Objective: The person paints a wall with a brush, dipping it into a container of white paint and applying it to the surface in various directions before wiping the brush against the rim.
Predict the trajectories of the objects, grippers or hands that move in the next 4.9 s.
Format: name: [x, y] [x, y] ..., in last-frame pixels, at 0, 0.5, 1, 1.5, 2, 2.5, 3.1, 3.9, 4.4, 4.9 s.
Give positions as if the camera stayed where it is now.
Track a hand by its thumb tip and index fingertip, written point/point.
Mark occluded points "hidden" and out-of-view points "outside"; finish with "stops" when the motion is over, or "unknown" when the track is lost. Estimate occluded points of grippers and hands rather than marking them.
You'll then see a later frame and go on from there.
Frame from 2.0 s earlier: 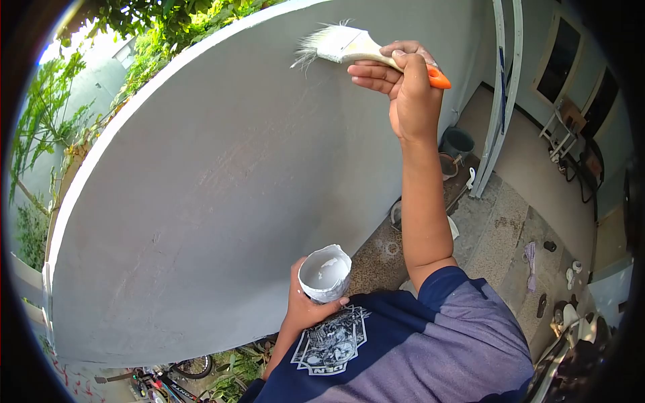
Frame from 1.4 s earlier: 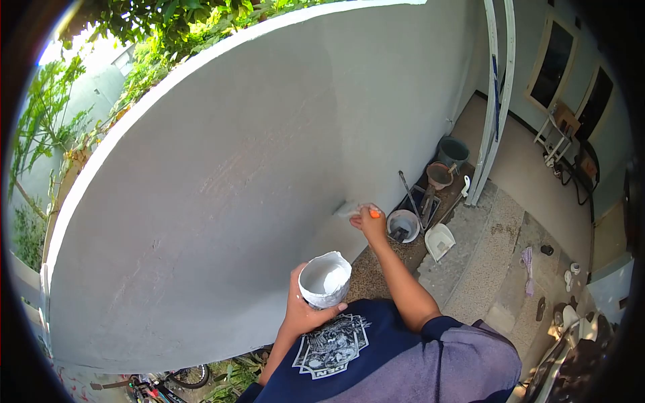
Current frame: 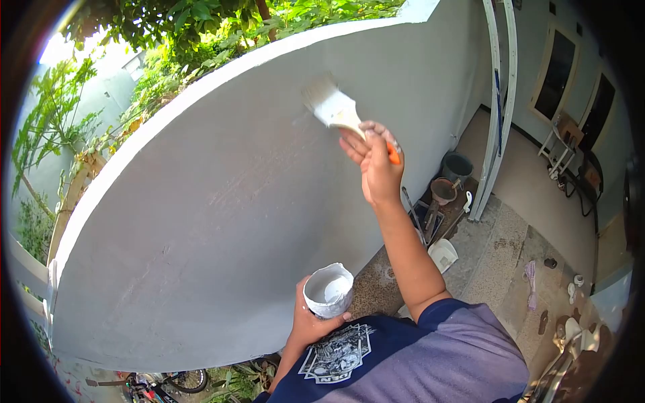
wide paintbrush with orange-tipped handle: [345, 117] [356, 213] [346, 175] [352, 211] [346, 192] [351, 224] [342, 201] [352, 165] [376, 255] [345, 204]
white plastic paint container: [329, 291] [320, 300] [315, 294] [328, 288] [326, 289] [329, 294] [346, 286] [351, 287] stops
left hand: [351, 315]/[318, 275] [342, 324]/[309, 284] [340, 316]/[305, 279] [351, 310]/[318, 275] [351, 311]/[317, 275] [353, 316]/[317, 278] [373, 304]/[333, 270] [382, 300]/[338, 278] [384, 299]/[351, 280] [383, 302]/[349, 281]
right hand: [370, 129]/[359, 125] [364, 212]/[359, 207] [365, 191]/[356, 181] [357, 208]/[351, 207] [362, 208]/[354, 200] [354, 221]/[349, 220] [352, 220]/[346, 215] [375, 172]/[362, 171] [370, 246]/[367, 247] [369, 182]/[353, 188]

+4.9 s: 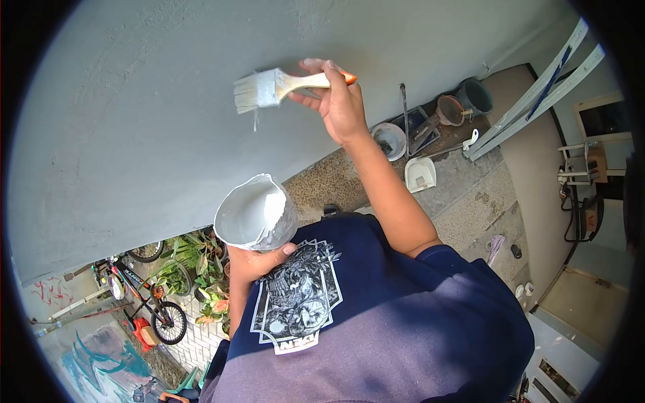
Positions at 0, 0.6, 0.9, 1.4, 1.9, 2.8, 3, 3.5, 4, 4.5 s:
wide paintbrush with orange-tipped handle: [284, 85] [321, 157] [296, 63] [303, 124] outside outside outside [323, 136] [293, 21] [321, 139]
white plastic paint container: [256, 215] [248, 207] [251, 205] [250, 203] [248, 199] [252, 198] [257, 195] [250, 207] [258, 205] [254, 208]
left hand: [293, 247]/[261, 199] [280, 237]/[250, 192] [283, 238]/[254, 190] [284, 234]/[250, 188] [284, 230]/[252, 186] [286, 231]/[255, 181] [293, 231]/[260, 179] [288, 238]/[251, 190] [295, 238]/[261, 187] [290, 235]/[257, 190]
right hand: [333, 60]/[307, 63] [325, 167]/[325, 167] [307, 70]/[296, 88] [307, 130]/[309, 144] [301, 21]/[294, 52] [304, 2]/[304, 40] outside/[279, 18] [323, 136]/[324, 151] [303, 37]/[303, 71] [321, 142]/[325, 156]

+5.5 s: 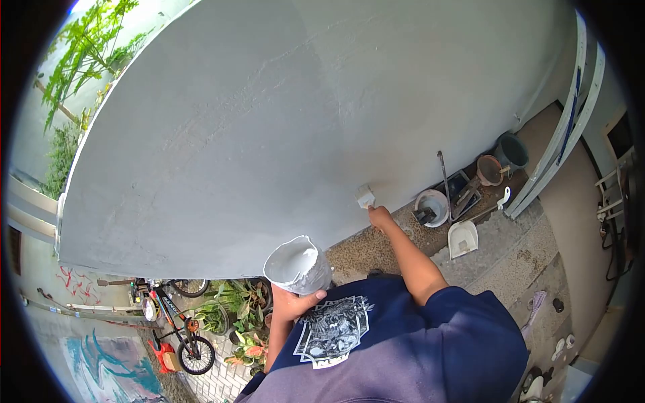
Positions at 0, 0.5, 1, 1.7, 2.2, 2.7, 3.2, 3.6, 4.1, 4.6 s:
wide paintbrush with orange-tipped handle: [367, 201] [273, 34] [365, 207] [322, 123] [344, 173] [327, 146] [349, 160] [281, 60] [351, 196] [303, 91]
white plastic paint container: [304, 267] [306, 268] [292, 280] [305, 271] [292, 278] [301, 270] [292, 264] [302, 255] [293, 260] [302, 255]
right hand: [366, 200]/[368, 215] [286, 55]/[303, 93] [366, 204]/[366, 220] [331, 131]/[334, 154] [347, 177]/[350, 192] [333, 152]/[333, 166] [353, 164]/[358, 181] [298, 71]/[309, 105] [357, 197]/[359, 212] [314, 103]/[318, 129]

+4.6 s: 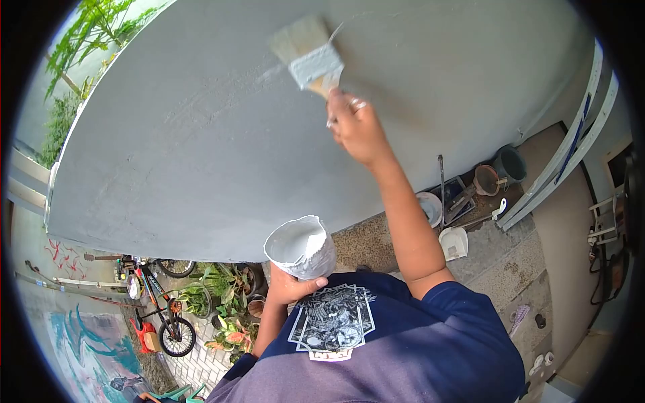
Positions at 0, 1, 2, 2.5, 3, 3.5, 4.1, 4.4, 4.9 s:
wide paintbrush with orange-tipped handle: [321, 78] [311, 33] [350, 49] [377, 199] [364, 34] [377, 197] [357, 91] [371, 174] [364, 103]
white plastic paint container: [300, 248] [299, 250] [291, 249] [290, 255] [295, 256] [289, 257] [299, 250] [293, 249] [304, 254]
left hand: [325, 280]/[307, 236] [324, 282]/[306, 236] [315, 281]/[299, 241] [315, 286]/[297, 244] [319, 287]/[300, 240] [314, 284]/[294, 244] [323, 281]/[303, 234] [316, 278]/[297, 236] [325, 287]/[312, 242]
right hand: [331, 91]/[332, 119] [326, 51]/[324, 84] [357, 68]/[352, 102] [376, 198]/[383, 211] [372, 51]/[363, 83] [375, 195]/[377, 208] [365, 100]/[368, 126] [374, 179]/[376, 197] [376, 110]/[370, 133]

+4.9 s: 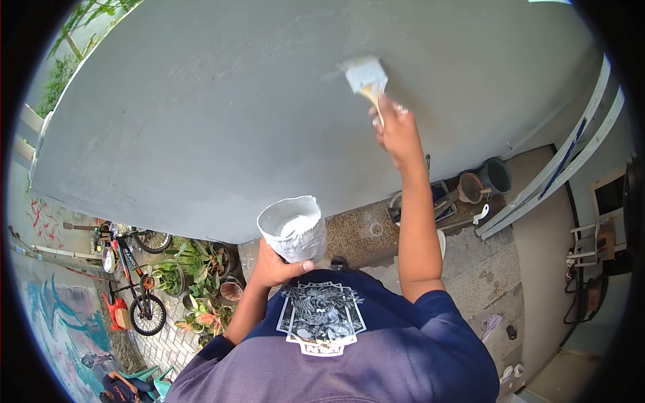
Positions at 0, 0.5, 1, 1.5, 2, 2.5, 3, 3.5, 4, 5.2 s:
wide paintbrush with orange-tipped handle: [371, 87] [356, 188] [397, 45] [359, 188] [387, 41] [357, 171] [368, 33] [362, 174] [394, 31] [358, 151]
white plastic paint container: [292, 230] [284, 236] [284, 230] [287, 229] [287, 222] [282, 223] [284, 223] [273, 228] [283, 227] [284, 232]
left hand: [312, 265]/[301, 219] [310, 270]/[292, 226] [308, 263]/[289, 216] [311, 262]/[292, 213] [312, 256]/[294, 208] [308, 257]/[286, 212] [308, 257]/[291, 208] [298, 261]/[278, 215] [305, 259]/[289, 214] [307, 265]/[287, 216]
right hand: [382, 95]/[373, 116] [359, 184]/[359, 200] [402, 62]/[386, 86] [361, 186]/[362, 200] [401, 55]/[387, 80] [361, 173]/[360, 189] [376, 45]/[368, 72] [365, 175]/[364, 189] [400, 45]/[390, 71] [359, 156]/[358, 175]

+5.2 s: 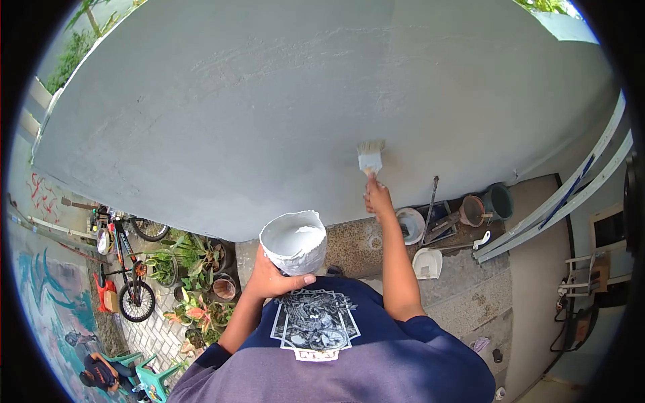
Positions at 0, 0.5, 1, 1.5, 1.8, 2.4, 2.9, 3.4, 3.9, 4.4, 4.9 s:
wide paintbrush with orange-tipped handle: [371, 167] [407, 122] [369, 184] [394, 139] [439, 33] [381, 169] [405, 85] [349, 197] [167, 253] [154, 243] [150, 235]
white plastic paint container: [293, 244] [287, 240] [278, 238] [282, 232] [292, 235] [275, 243] [273, 247] [215, 243] [188, 234] [182, 236] [178, 230]
left hand: [313, 280]/[297, 228] [308, 275]/[290, 221] [300, 272]/[283, 224] [301, 269]/[286, 218] [311, 273]/[299, 219] [298, 279]/[283, 230] [293, 284]/[274, 228] [235, 275]/[199, 219] [202, 258]/[171, 214] [197, 258]/[163, 218] [193, 251]/[158, 216]
right hand: [371, 172]/[368, 191] [410, 136]/[397, 154] [371, 188]/[371, 206] [402, 145]/[398, 162] [450, 48]/[431, 76] [386, 171]/[384, 189] [411, 94]/[404, 123] [357, 218]/[355, 205] [176, 278]/[171, 253] [161, 279]/[161, 258] [164, 270]/[154, 239]

